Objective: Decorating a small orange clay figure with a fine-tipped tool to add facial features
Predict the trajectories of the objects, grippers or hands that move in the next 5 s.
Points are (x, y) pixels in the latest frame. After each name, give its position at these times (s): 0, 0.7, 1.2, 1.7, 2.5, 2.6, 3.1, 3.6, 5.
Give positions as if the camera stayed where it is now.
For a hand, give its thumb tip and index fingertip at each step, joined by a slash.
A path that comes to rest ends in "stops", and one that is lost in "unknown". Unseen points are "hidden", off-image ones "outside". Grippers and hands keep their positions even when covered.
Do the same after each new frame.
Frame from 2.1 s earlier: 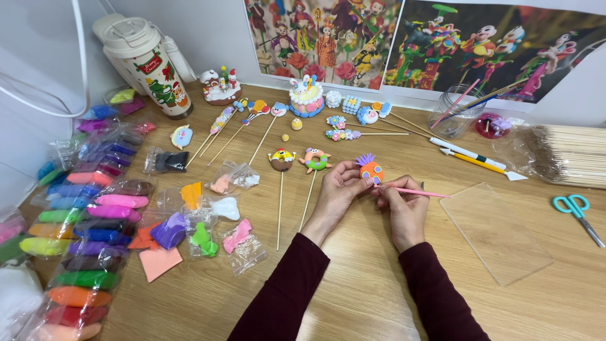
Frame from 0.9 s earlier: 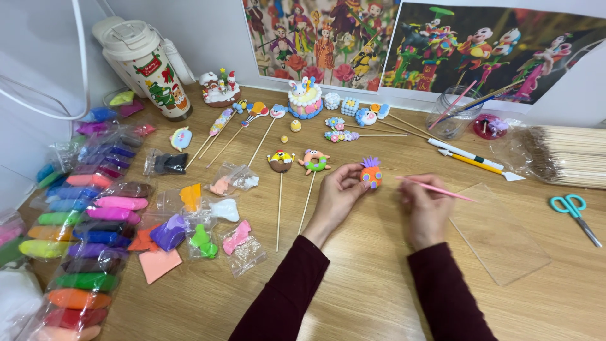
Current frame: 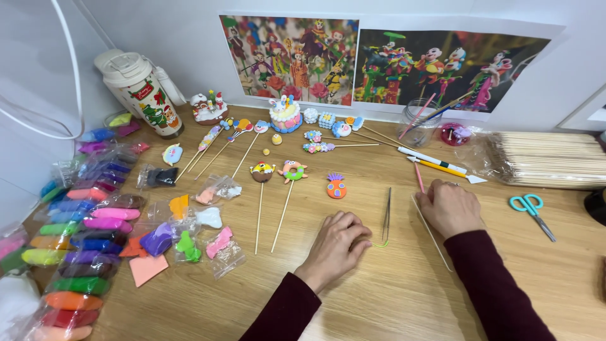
metal tweezers: (387, 214) (392, 185) (400, 159) (405, 166) stops
clear acrylic plate: (445, 234) (445, 234) (445, 234) (458, 232) (416, 254) (416, 253) (389, 235) (396, 233) (389, 220)
tiny green clay strip: (383, 245) (383, 245) (383, 245) (383, 245) (383, 245) (383, 245) (383, 245) (383, 245) (353, 216)
left hand: (371, 244)/(368, 237) (389, 240)/(385, 240) (381, 221)/(388, 219) (349, 218)/(363, 210) (357, 240)/(357, 232) (365, 233)/(361, 233) (347, 200)/(351, 200) (332, 192)/(336, 194) (317, 181)/(321, 183)
right hand: (418, 194)/(434, 203) (388, 193)/(403, 203) (405, 170)/(419, 171) (433, 242)/(481, 209) (406, 275)/(439, 227) (411, 273)/(449, 227) (382, 260)/(405, 213) (384, 257)/(410, 218) (390, 246)/(404, 190)

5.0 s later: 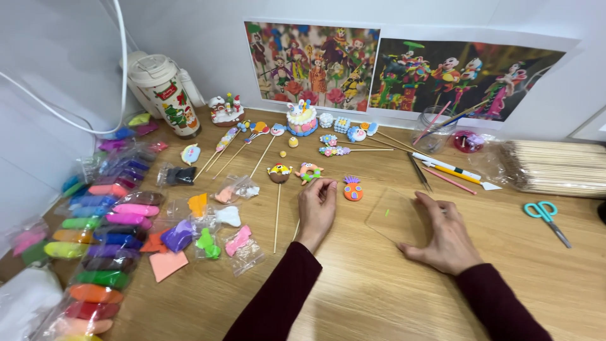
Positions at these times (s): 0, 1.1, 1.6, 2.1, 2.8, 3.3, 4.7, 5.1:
clear acrylic plate: (405, 224) (400, 213) (425, 219) (434, 233) (412, 216) (421, 225) (421, 230) (470, 252)
tiny green clay strip: (386, 213) (382, 208) (391, 211) (399, 214) (394, 212) (401, 216) hidden (402, 218)
right hand: (404, 251)/(418, 195) (400, 243)/(402, 186) (427, 250)/(427, 197) (436, 266)/(440, 207) (402, 247)/(414, 202) (418, 254)/(432, 205) (423, 254)/(437, 212) (467, 272)/(492, 231)

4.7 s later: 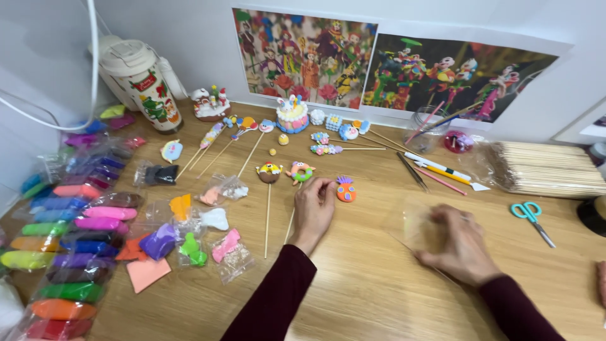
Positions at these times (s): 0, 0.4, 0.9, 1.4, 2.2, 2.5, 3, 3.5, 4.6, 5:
orange clay pineapple figure: (346, 190) (346, 190) (349, 191) (359, 191) (345, 176) (355, 185) (358, 192) (359, 192) (363, 197) (364, 199)
metal tweezers: (412, 171) (412, 171) (412, 171) (437, 172) (436, 224) (435, 217) (443, 217) (430, 218) (415, 211) (411, 210)
clear acrylic plate: (423, 237) (471, 260) (502, 260) stops
tiny green clay strip: hidden (399, 222) (399, 222) (399, 222) (399, 222) (399, 222) (399, 222) (399, 222) (373, 216) (370, 213)
left hand: (333, 185)/(335, 186) (334, 192)/(329, 185) (348, 197)/(340, 193) (355, 194)/(352, 184) (340, 182)/(340, 173) (354, 188)/(353, 181) (358, 195)/(355, 182) (360, 195)/(356, 183) (366, 201)/(364, 188) (367, 201)/(364, 188)
right hand: (418, 257)/(431, 214) (460, 275)/(485, 234) (419, 188)/(433, 186) (430, 180)/(428, 191) (419, 220)/(420, 222) (411, 213)/(412, 212) (421, 209)/(422, 215) (414, 208)/(413, 215) (395, 200)/(398, 207) (391, 199)/(394, 206)

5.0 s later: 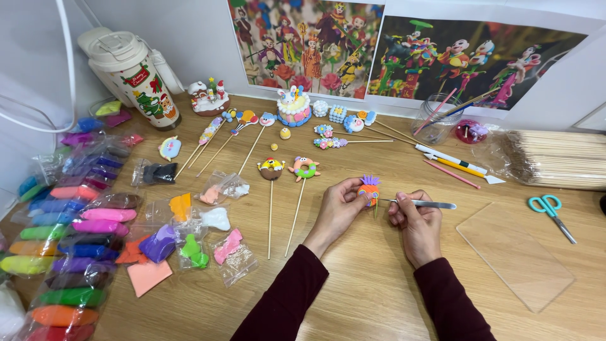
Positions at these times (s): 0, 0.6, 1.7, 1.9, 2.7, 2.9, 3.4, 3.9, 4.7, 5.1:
metal tweezers: (419, 204) (417, 203) (415, 204) (415, 205) (434, 207) (434, 207) (432, 206) (436, 198) (407, 194) (406, 194)
tiny green clay strip: (376, 207) (374, 205) (373, 204) (374, 205) hidden hidden hidden hidden (370, 192) (370, 193)
right hand: (398, 192)/(402, 200) (396, 193)/(400, 200) (395, 195)/(398, 201) (394, 195)/(398, 201) (414, 196)/(418, 203) (415, 195)/(419, 203) (413, 196)/(418, 203) (415, 189)/(421, 196) (385, 182)/(389, 190) (385, 182)/(389, 190)

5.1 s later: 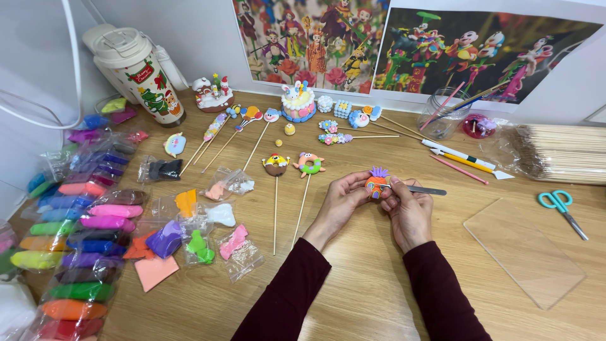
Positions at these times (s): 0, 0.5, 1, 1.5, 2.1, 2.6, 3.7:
metal tweezers: (413, 189) (413, 189) (414, 189) (416, 195) (415, 195) (432, 193) (414, 190)
right hand: (391, 177)/(395, 184) (392, 177)/(396, 185) (391, 177)/(395, 185) (391, 183)/(394, 191) (390, 183)/(391, 190) (412, 178)/(414, 185) (392, 180)/(396, 191)

